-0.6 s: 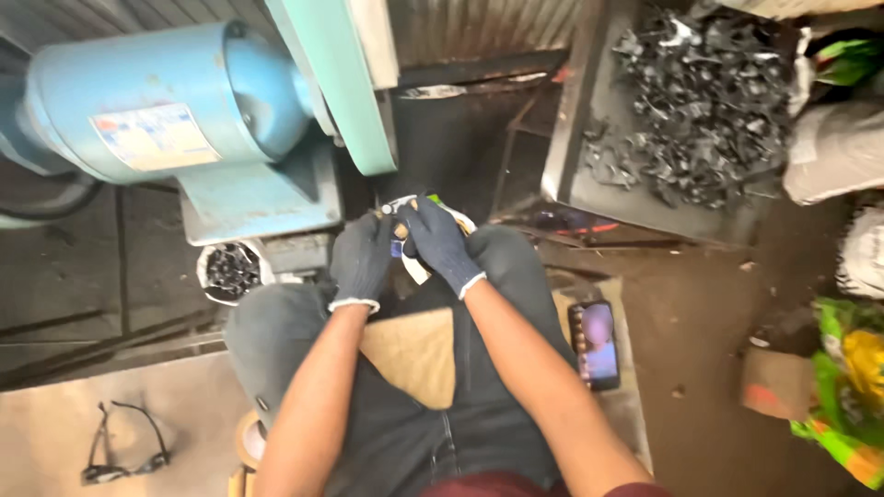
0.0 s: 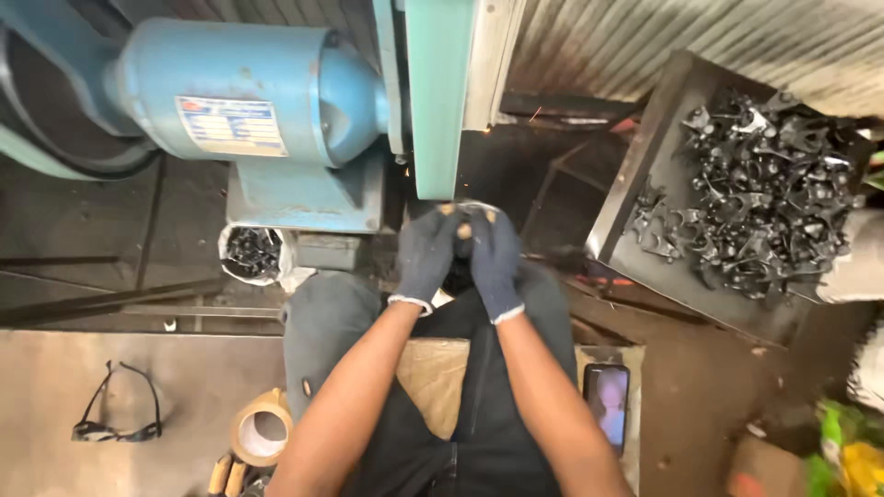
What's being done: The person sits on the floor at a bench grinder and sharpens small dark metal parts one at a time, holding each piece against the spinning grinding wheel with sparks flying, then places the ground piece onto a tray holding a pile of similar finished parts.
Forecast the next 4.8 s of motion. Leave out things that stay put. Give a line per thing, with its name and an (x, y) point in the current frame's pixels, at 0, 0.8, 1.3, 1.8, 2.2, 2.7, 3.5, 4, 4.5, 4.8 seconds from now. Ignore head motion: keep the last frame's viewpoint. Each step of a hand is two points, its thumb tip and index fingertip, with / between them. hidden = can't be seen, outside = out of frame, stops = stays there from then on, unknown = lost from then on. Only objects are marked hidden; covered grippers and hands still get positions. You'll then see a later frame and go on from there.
small dark metal part: (467, 208) (473, 208) (449, 229) (436, 216) (451, 207) (423, 216) (456, 213) (441, 222) (450, 209) (450, 206)
left hand: (460, 216)/(454, 222) (458, 217)/(448, 220) (441, 227)/(435, 228) (427, 220)/(424, 230) (447, 211)/(444, 222) (418, 220)/(415, 227) (446, 229)/(441, 219) (429, 230)/(423, 231) (440, 219)/(431, 230) (445, 222)/(444, 228)
right hand: (477, 220)/(474, 211) (477, 215)/(471, 207) (455, 236)/(455, 231) (442, 225)/(438, 225) (460, 214)/(459, 212) (432, 226)/(431, 223) (461, 220)/(457, 223) (449, 226)/(446, 226) (460, 220)/(457, 217) (464, 206)/(461, 207)

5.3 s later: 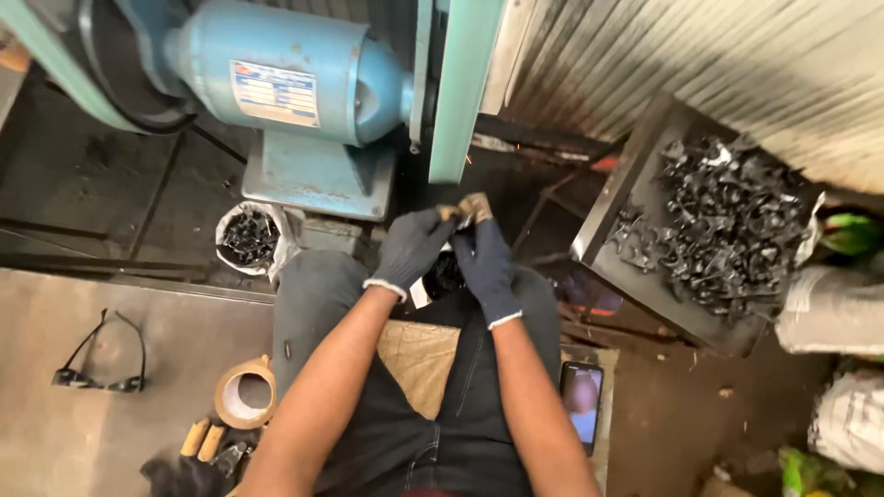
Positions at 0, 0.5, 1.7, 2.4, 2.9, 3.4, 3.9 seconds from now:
small dark metal part: (463, 218) (448, 244) (441, 215) (445, 231) (450, 217) (465, 207) (461, 225)
left hand: (454, 221)/(451, 217) (437, 240)/(435, 237) (433, 222)/(438, 225) (435, 231)/(444, 240) (432, 218)/(438, 220) (454, 226)/(457, 224) (439, 240)/(429, 245)
right hand: (457, 234)/(472, 209) (444, 264)/(454, 228) (437, 231)/(435, 210) (437, 245)/(430, 224) (442, 231)/(438, 209) (471, 210)/(479, 191) (508, 220)/(508, 213)

